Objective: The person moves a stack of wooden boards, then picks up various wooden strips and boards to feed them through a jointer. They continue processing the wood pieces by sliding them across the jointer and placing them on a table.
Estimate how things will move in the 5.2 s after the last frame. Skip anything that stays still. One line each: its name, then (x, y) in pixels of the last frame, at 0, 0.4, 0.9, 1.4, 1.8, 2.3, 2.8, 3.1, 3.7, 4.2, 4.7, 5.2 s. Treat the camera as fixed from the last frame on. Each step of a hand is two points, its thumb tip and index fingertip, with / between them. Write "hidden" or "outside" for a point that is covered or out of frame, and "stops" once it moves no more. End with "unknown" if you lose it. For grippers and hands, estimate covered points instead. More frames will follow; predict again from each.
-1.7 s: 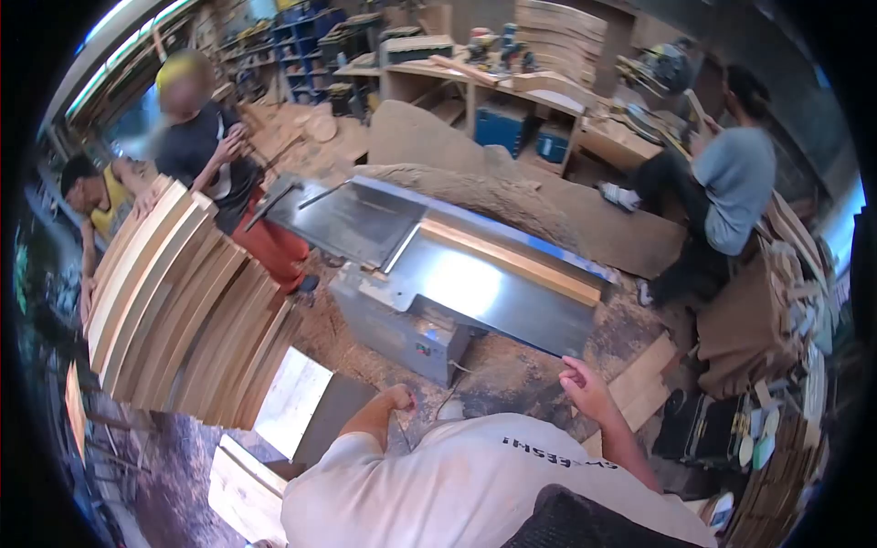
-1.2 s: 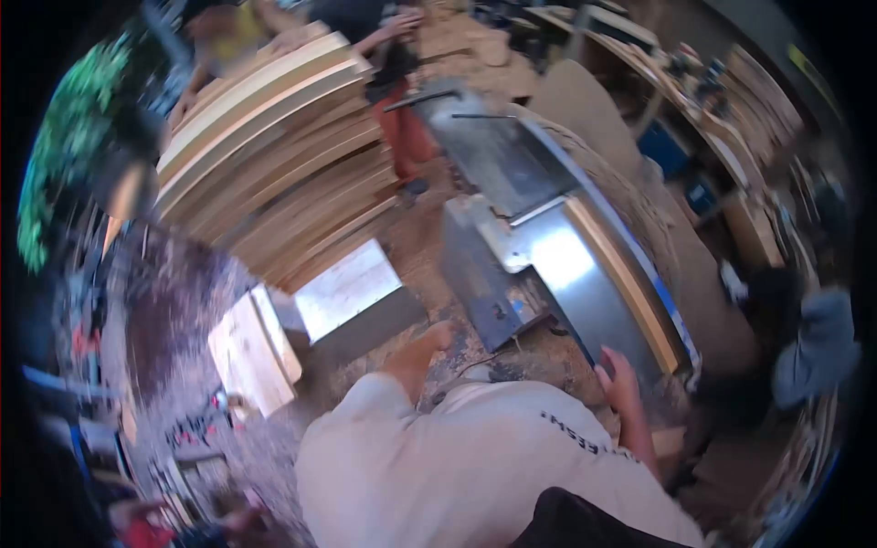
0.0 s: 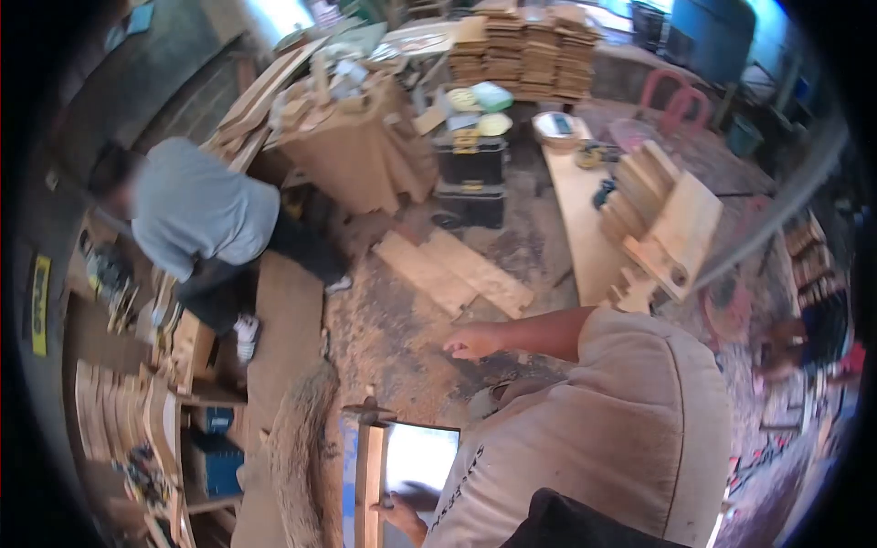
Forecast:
wide wooden push board with handle cutout: (681, 233) (681, 233) (681, 233) (681, 233) (683, 230) (498, 190) (365, 459) (356, 474) (353, 506) (357, 521) (358, 516) (358, 510)
left hand: (391, 497)/(373, 504) (407, 483)/(382, 481) (498, 398)/(487, 380) (519, 316)/(508, 304) (507, 271)/(505, 262) (475, 314)/(467, 308) (391, 505)/(385, 533) (377, 505)/(374, 537) stops
right hand: (456, 357)/(446, 351) (537, 381)/(527, 371) (590, 332)/(576, 321) (686, 242)/(691, 231) (690, 258)/(684, 267) (585, 198)/(578, 189) (388, 412)/(375, 402) (358, 439)/(345, 430) (350, 467)/(337, 464) (349, 492)/(335, 514) stops

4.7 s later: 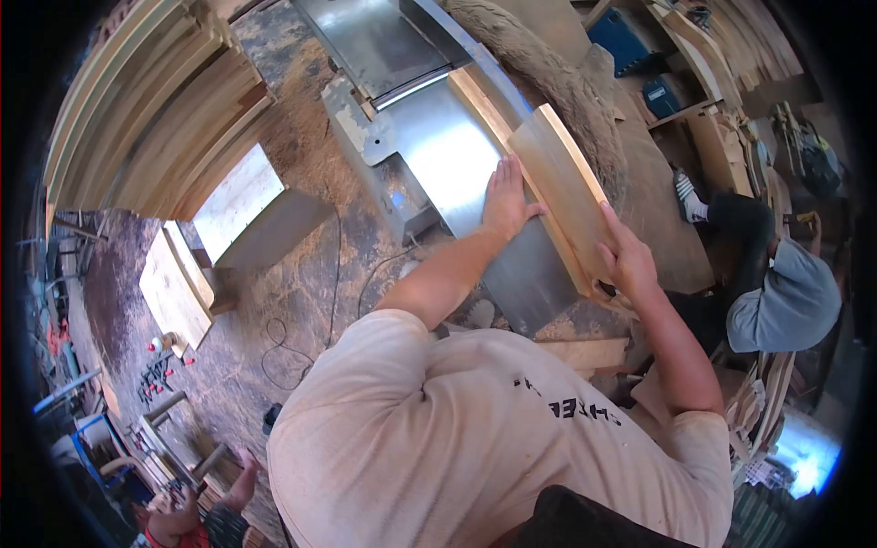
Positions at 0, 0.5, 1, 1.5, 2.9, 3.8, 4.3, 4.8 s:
wide wooden push board with handle cutout: (566, 195) (566, 197) (575, 200) (582, 206) (571, 195) stops
left hand: (547, 211)/(511, 157) (545, 209)/(510, 157) (549, 207)/(515, 156) (564, 234)/(551, 204) (524, 188)/(510, 134) (490, 202)/(485, 168) (384, 225)/(379, 221) (399, 197)/(381, 201)

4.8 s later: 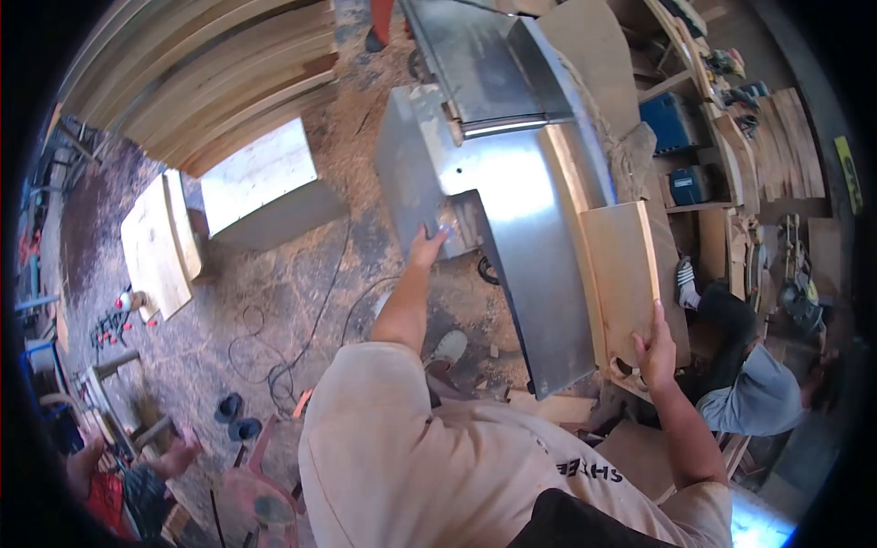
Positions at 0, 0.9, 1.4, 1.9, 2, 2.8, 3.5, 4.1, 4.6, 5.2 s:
wide wooden push board with handle cutout: (623, 288) (625, 288) (626, 283) (631, 284) (628, 283) (630, 284) (638, 288) (636, 285) (631, 268) (621, 230)
long narrow wooden strip: (584, 247) (584, 247) (584, 247) (584, 247) (584, 247) (584, 247) (583, 249) (581, 247) (584, 237) (574, 205)
left hand: (446, 230)/(419, 225) (449, 231)/(421, 221) (447, 234)/(422, 224) (448, 236)/(421, 225) (448, 235)/(419, 224) (444, 247)/(435, 237) (597, 252)/(592, 245) (595, 269)/(593, 273) (516, 330)/(512, 342) (447, 323)/(441, 331)
right hand: (641, 337)/(662, 300) (641, 342)/(663, 303) (642, 342)/(663, 305) (642, 346)/(663, 305) (642, 346)/(662, 306) (645, 342)/(662, 303) (647, 342)/(661, 303) (644, 329)/(660, 288) (641, 314)/(657, 270) (635, 273)/(649, 226)

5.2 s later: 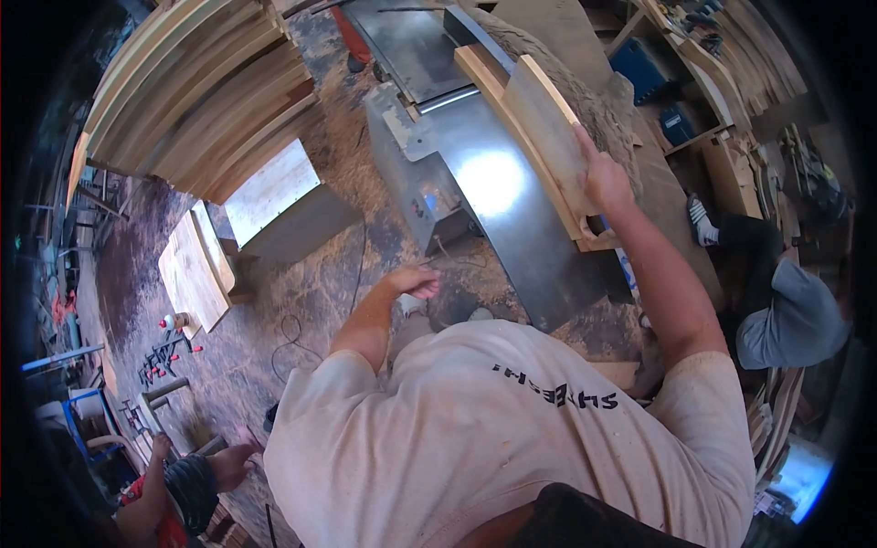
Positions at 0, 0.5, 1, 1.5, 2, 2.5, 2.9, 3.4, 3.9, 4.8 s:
wide wooden push board with handle cutout: (555, 141) (533, 115) (510, 80) (493, 59) (481, 49) (473, 41) (467, 35) (450, 21) (439, 12) outside
long narrow wooden strip: (528, 144) (508, 122) (490, 93) (473, 72) (465, 62) (460, 55) (454, 49) (439, 32) (430, 24) (388, 5)
left hand: (438, 273)/(437, 283) (410, 282)/(409, 293) (396, 277)/(397, 286) (379, 269)/(381, 278) (362, 262)/(365, 270) (370, 257)/(371, 266) (367, 253)/(371, 261) (351, 250)/(355, 257) (343, 226)/(346, 232) (387, 22)/(378, 18)
right hand: (586, 178)/(580, 130) (563, 142)/(555, 96) (540, 102)/(527, 61) (521, 77)/(506, 38) (510, 67)/(496, 27) (502, 53)/(486, 19) (491, 40)/(476, 10) (472, 22)/outside (456, 14)/outside outside

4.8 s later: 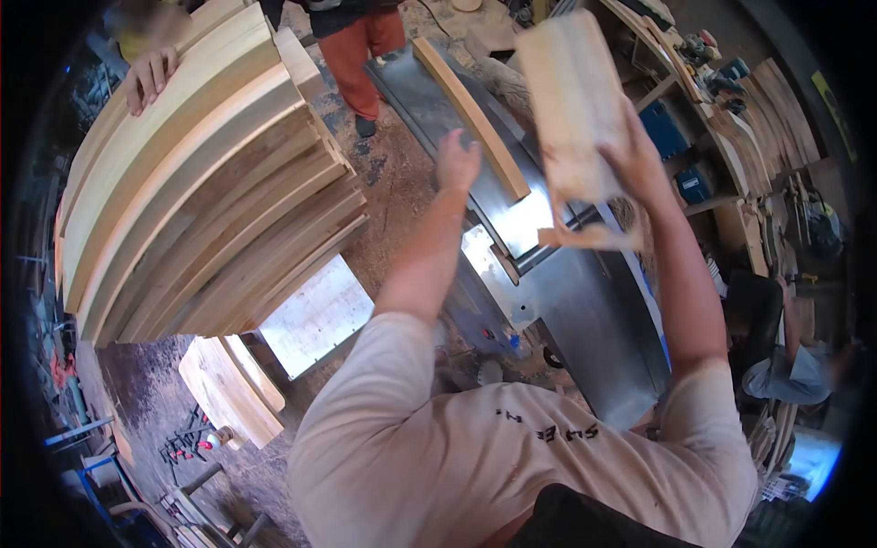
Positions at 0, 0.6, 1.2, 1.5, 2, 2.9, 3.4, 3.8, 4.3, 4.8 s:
wide wooden push board with handle cutout: (578, 123) (645, 301) (679, 333) (715, 396) (714, 425) (710, 421) (701, 418) (685, 408) (682, 395) (681, 391)
long narrow wooden strip: (473, 116) (454, 155) (539, 303) (629, 403) (642, 400) (642, 383) (649, 366) stops
left hand: (476, 146)/(458, 132) (460, 180)/(447, 150) (493, 366)/(536, 302) (607, 438)/(609, 397) (636, 423)/(632, 402) (646, 402)/(639, 386) (647, 382)/(638, 357) stops
right hand: (603, 147)/(623, 99) (655, 348)/(687, 311) (683, 378)/(714, 345) (709, 428)/(734, 405) (708, 452)/(730, 433) (706, 449)/(725, 429) (701, 444)/(717, 426) (691, 430)/(698, 412) (688, 410)/(696, 392) (687, 406)/(695, 387)

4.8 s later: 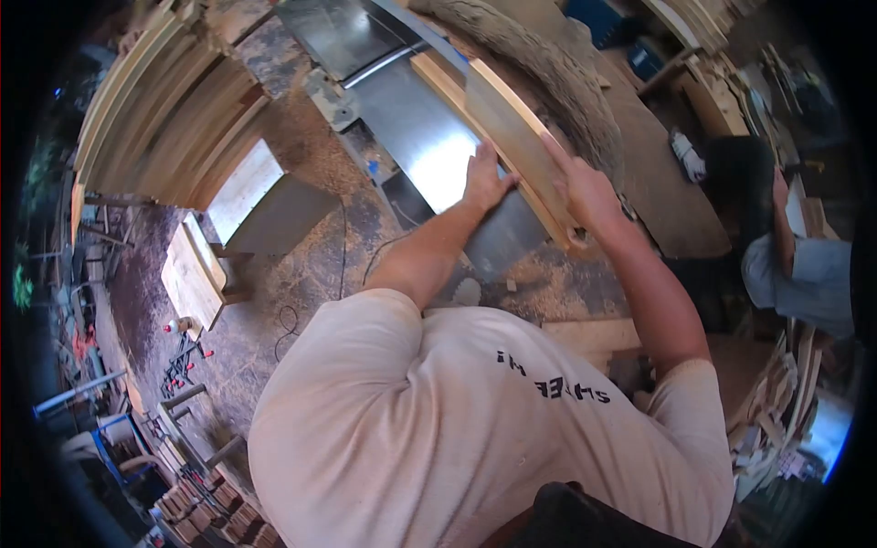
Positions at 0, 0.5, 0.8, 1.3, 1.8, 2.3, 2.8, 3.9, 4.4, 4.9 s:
wide wooden push board with handle cutout: (521, 147) (518, 145) (519, 138) (515, 141) (497, 125) (495, 126) (490, 122) (480, 107) (474, 99) (467, 90)
long narrow wooden strip: (493, 145) (493, 142) (488, 138) (490, 134) (474, 127) (474, 127) (472, 127) (463, 116) (457, 110) (454, 103)
left hand: (517, 178)/(490, 139) (515, 176)/(491, 137) (515, 174)/(488, 137) (511, 169)/(482, 132) (503, 160)/(472, 119) (500, 156)/(472, 118) (497, 149)/(472, 115) (489, 140)/(463, 105) (484, 134)/(458, 99) (477, 127)/(455, 96)
right hand: (560, 185)/(544, 137) (561, 184)/(546, 135) (568, 185)/(543, 136) (553, 179)/(535, 123) (540, 169)/(522, 114) (537, 163)/(516, 108) (532, 159)/(513, 104) (522, 144)/(500, 90) (516, 134)/(494, 82) (504, 121)/(481, 70)

